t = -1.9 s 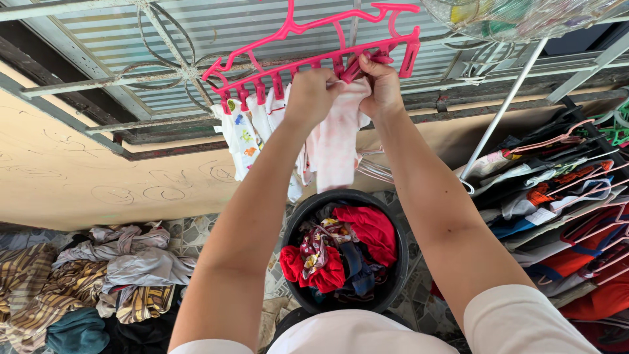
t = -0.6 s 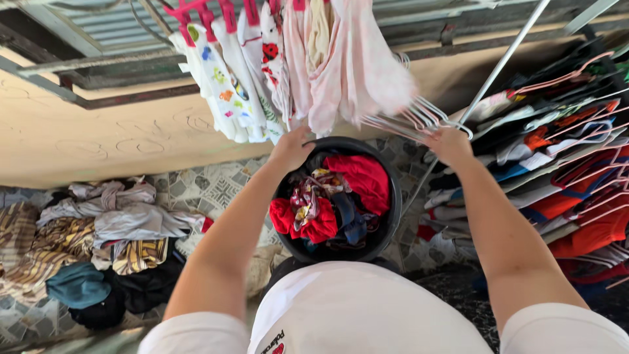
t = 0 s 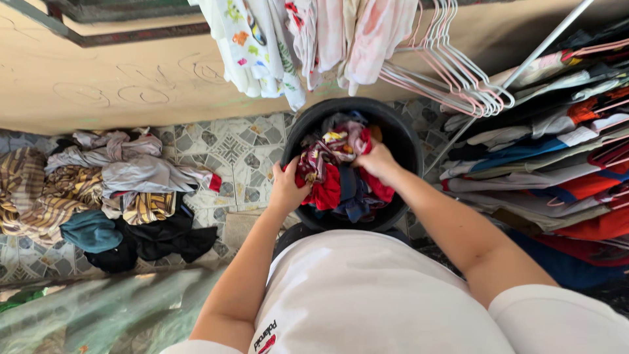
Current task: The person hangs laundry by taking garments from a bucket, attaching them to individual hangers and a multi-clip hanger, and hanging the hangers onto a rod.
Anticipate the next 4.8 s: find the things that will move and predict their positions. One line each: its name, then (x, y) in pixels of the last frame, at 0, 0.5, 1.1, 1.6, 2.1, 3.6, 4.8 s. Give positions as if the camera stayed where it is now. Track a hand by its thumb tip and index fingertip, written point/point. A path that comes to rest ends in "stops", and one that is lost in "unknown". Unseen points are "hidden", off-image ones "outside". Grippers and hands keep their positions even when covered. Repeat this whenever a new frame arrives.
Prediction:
small plain pink shorts: hidden hidden hidden hidden hidden (343, 156) (382, 130)
black laundry bucket: (352, 165) (352, 165) (357, 165) (356, 165) (356, 169) (353, 166) (385, 197)
large red garment: (375, 172) (351, 204) (338, 202) (338, 202) (338, 202) hidden hidden
crumpled red garment: (320, 187) (294, 179) hidden hidden hidden hidden hidden
pink and maroon patterned garment: (329, 152) (327, 147) (322, 158) (326, 164) (323, 168) hidden hidden
orange-yellow garment: hidden (366, 140) (368, 143) (365, 148) (367, 148) (327, 195) (327, 195)
light blue printed garment: hidden hidden hidden hidden hidden (320, 215) (368, 227)
left hand: (310, 186)/(296, 156) (350, 178)/(335, 136) (326, 209)/(313, 169) (331, 213)/(315, 173) (306, 203)/(287, 182) (301, 199)/(277, 175) (378, 128)/(375, 106)
right hand: (355, 163)/(361, 146) (331, 189)/(330, 159) (374, 145)/(370, 148) (363, 152)/(356, 154) (365, 152)/(356, 157) (341, 223)/(347, 221) (375, 167)/(369, 151)

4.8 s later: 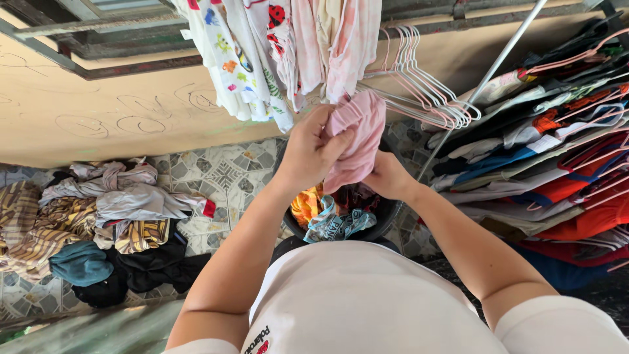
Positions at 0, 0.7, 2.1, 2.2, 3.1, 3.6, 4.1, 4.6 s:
small plain pink shorts: (354, 138) (392, 115) (366, 210) (378, 165) (337, 127) (342, 124) (357, 112) (356, 138)
left hand: (348, 135)/(345, 116) (361, 148)/(367, 119) (345, 130)/(365, 123) (353, 185)/(335, 181) (350, 66)/(370, 74) (361, 105)/(359, 111) (314, 106)/(321, 104) (380, 133)/(382, 126)
right hand: (353, 175)/(347, 161) (425, 112)/(420, 94) (414, 190)/(387, 159) (443, 192)/(402, 165) (425, 39)/(416, 20) (342, 132)/(330, 134) (447, 72)/(448, 53) (398, 129)/(399, 108)

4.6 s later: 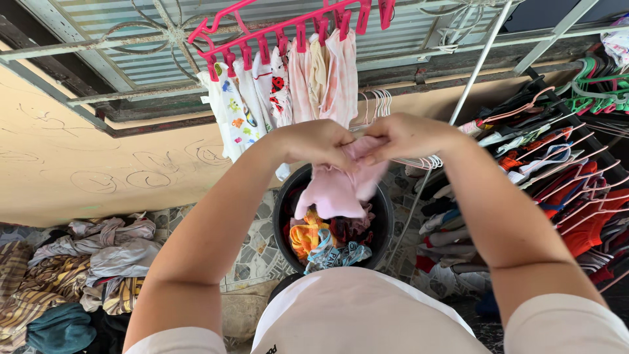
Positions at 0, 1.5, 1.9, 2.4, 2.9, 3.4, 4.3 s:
pink multi-clip hanger: (292, 22) (292, 22) (295, 6) (294, 14) (277, 37) hidden hidden
small plain pink shorts: (339, 177) (363, 109) (358, 89) (355, 90) (350, 92) (345, 111) (345, 111)
orange-yellow garment: (308, 234) (308, 234) (308, 234) (308, 234) (308, 234) (311, 236) (297, 201)
light blue printed garment: (335, 254) (335, 254) (335, 254) (335, 254) (335, 254) (335, 254) (325, 187)
left hand: (352, 168)/(355, 163) (363, 72)/(361, 78) (353, 44)/(349, 44) (353, 42)/(348, 41) (353, 35)/(351, 20) (317, 251)/(310, 199) (307, 186)/(304, 192)
right hand: (370, 166)/(371, 149) (368, 44)/(372, 36) (361, 7)/(362, 2) (369, 1)/(366, 4) (368, 29)/(365, 29) (334, 215)/(333, 178) (339, 220)/(340, 173)

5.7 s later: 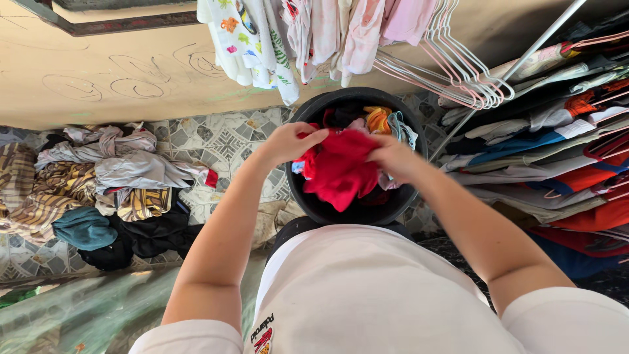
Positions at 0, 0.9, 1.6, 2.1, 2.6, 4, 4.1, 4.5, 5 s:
pink cartoon-print garment: hidden hidden hidden hidden hidden (359, 135) (372, 122) (392, 157) (421, 90)
black laundry bucket: (355, 157) (355, 157) (357, 152) (363, 153) (361, 156) (370, 164) stops
large red garment: (341, 167) (375, 154) (400, 133) (406, 155) stops
crumpled red garment: (309, 157) (329, 146) (371, 114) (369, 122) (369, 122) hidden hidden hidden hidden
left hand: (323, 137)/(316, 135) (339, 139)/(364, 114) (297, 161)/(303, 122) (306, 152)/(314, 115) (302, 155)/(313, 118) (388, 74)/(387, 85) (403, 76)/(402, 69) (493, 142)/(481, 116) (306, 125)/(299, 121)
right hand: (366, 160)/(350, 140) (387, 140)/(382, 123) (373, 172)/(370, 165) (362, 188)/(381, 180) (339, 182)/(319, 170) (374, 164)/(364, 161) (419, 116)/(405, 107) (391, 86)/(386, 72) (456, 30)/(458, 19)

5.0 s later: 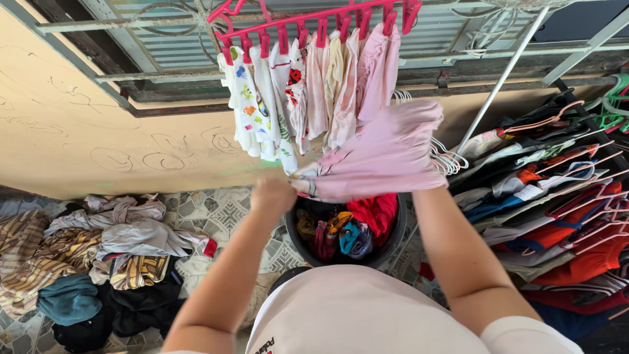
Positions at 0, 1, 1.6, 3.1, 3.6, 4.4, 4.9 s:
pink multi-clip hanger: (314, 18) (314, 18) (314, 18) (314, 18) (314, 18) (314, 18) outside
pink cartoon-print garment: (378, 157) (307, 176) (311, 166) (421, 137) (547, 126) (453, 99) (440, 58)
left hand: (293, 186)/(288, 183) (264, 139)/(268, 131) (237, 151)/(242, 141) (403, 126)/(403, 128) (521, 67)/(522, 48) (444, 84)/(436, 78) (407, 52)/(400, 55)
right hand: (392, 117)/(393, 111) (324, 181)/(330, 148) (414, 133)/(403, 125) (439, 133)/(459, 75) (614, 123)/(615, 94) (454, 78)/(450, 54) (411, 16)/(407, 17)

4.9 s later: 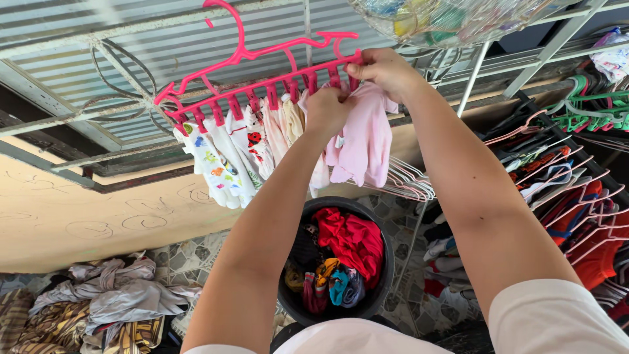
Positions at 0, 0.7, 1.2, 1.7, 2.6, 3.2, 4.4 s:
pink multi-clip hanger: (260, 79) (259, 78) (250, 78) (250, 78) (262, 80) (311, 75) (556, 346)
pink cartoon-print garment: (364, 136) (350, 138) (374, 148) (378, 154) (304, 161) stops
black laundry bucket: (334, 259) (334, 259) (334, 259) (334, 259) (334, 259) (327, 258) (337, 243)
left hand: (354, 99)/(348, 101) (352, 81)/(343, 82) (344, 173)/(343, 171) (329, 161)/(321, 161) (233, 164)/(230, 169) (272, 236)/(273, 221) (391, 252)/(400, 239)
right hand: (349, 67)/(348, 66) (351, 85)/(351, 83) (395, 189)/(388, 155) (448, 193)/(443, 189) (242, 67)/(256, 50) (290, 37)/(317, 40) (599, 347)/outside

